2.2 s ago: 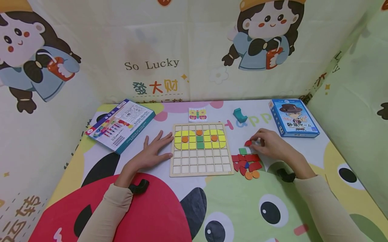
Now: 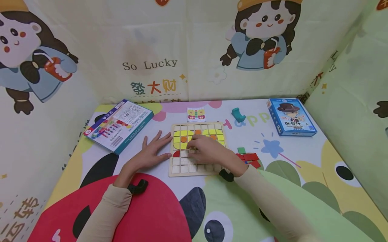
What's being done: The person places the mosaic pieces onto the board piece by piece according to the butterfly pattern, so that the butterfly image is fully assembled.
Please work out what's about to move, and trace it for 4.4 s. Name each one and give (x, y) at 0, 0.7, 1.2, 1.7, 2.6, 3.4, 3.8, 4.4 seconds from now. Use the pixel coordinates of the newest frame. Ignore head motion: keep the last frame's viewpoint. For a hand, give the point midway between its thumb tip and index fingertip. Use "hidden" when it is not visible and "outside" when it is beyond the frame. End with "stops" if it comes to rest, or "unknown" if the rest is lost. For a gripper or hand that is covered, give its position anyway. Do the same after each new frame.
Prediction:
red square tile: (254, 157) (254, 156) (253, 156) (243, 152) (190, 153) (183, 153) stops
right hand: (187, 155) (246, 154) (258, 159) (246, 156) (191, 156) (183, 156) (190, 155) (239, 156)

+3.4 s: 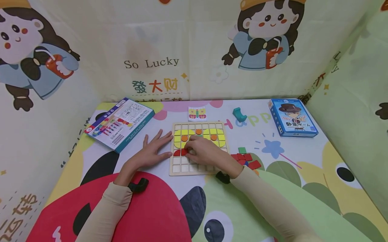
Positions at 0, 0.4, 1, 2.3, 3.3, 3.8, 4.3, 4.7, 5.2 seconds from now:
red square tile: (248, 157) (248, 157) hidden (249, 155) (195, 152) stops
right hand: (184, 155) (191, 154) (240, 156) (252, 160) (197, 156) (193, 155) (220, 148) (243, 151) (244, 153)

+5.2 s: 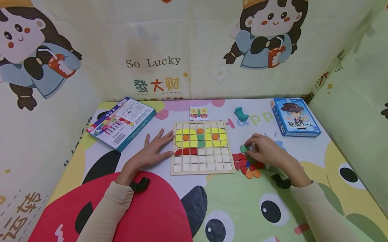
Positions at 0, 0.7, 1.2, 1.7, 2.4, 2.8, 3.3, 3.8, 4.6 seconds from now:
green square tile: (244, 149) (216, 150) (203, 151) stops
red square tile: (259, 165) (259, 165) (259, 165) (259, 165) (259, 165) (259, 165) (259, 164) (255, 159) (213, 151)
right hand: (246, 152) (218, 153) (203, 154) (202, 154) (239, 153) (261, 164) (261, 167) (258, 163) (214, 155)

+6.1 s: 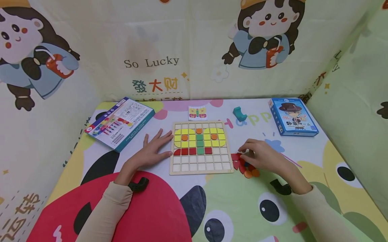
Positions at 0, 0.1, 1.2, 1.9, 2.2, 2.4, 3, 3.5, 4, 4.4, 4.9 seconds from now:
red square tile: (235, 157) (235, 157) (234, 148) (221, 147) (216, 149) stops
red quarter-circle tile: (241, 156) (241, 156) (241, 156) (241, 156) (241, 156) (241, 156) (241, 156) (241, 156) (241, 155) (239, 151) (236, 148)
right hand: (240, 158) (241, 159) (236, 152) (223, 151) (216, 153) (217, 154) (225, 150) (242, 156) (241, 158) (238, 154) (235, 153)

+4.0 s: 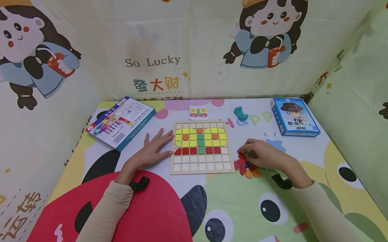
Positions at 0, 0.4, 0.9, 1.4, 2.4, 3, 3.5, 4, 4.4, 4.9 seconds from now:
red quarter-circle tile: (242, 155) (240, 151) (237, 148) (225, 150) stops
red quarter-circle tile: (236, 165) (236, 165) (236, 165) (236, 165) (236, 165) (236, 165) (237, 165) (237, 165) (238, 169) (239, 174)
right hand: (242, 158) (239, 154) (236, 153) (223, 153) (229, 154) (235, 169) (235, 170) (236, 171) (237, 176) (239, 181)

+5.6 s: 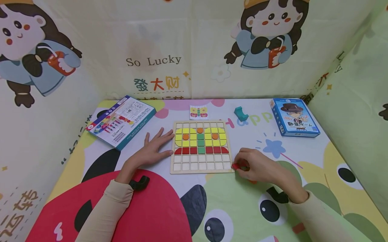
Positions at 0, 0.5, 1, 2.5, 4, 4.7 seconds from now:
red quarter-circle tile: (235, 166) (208, 159) (184, 158) (178, 158) stops
right hand: (236, 172) (208, 163) (183, 162) (193, 159) (256, 180) (249, 174)

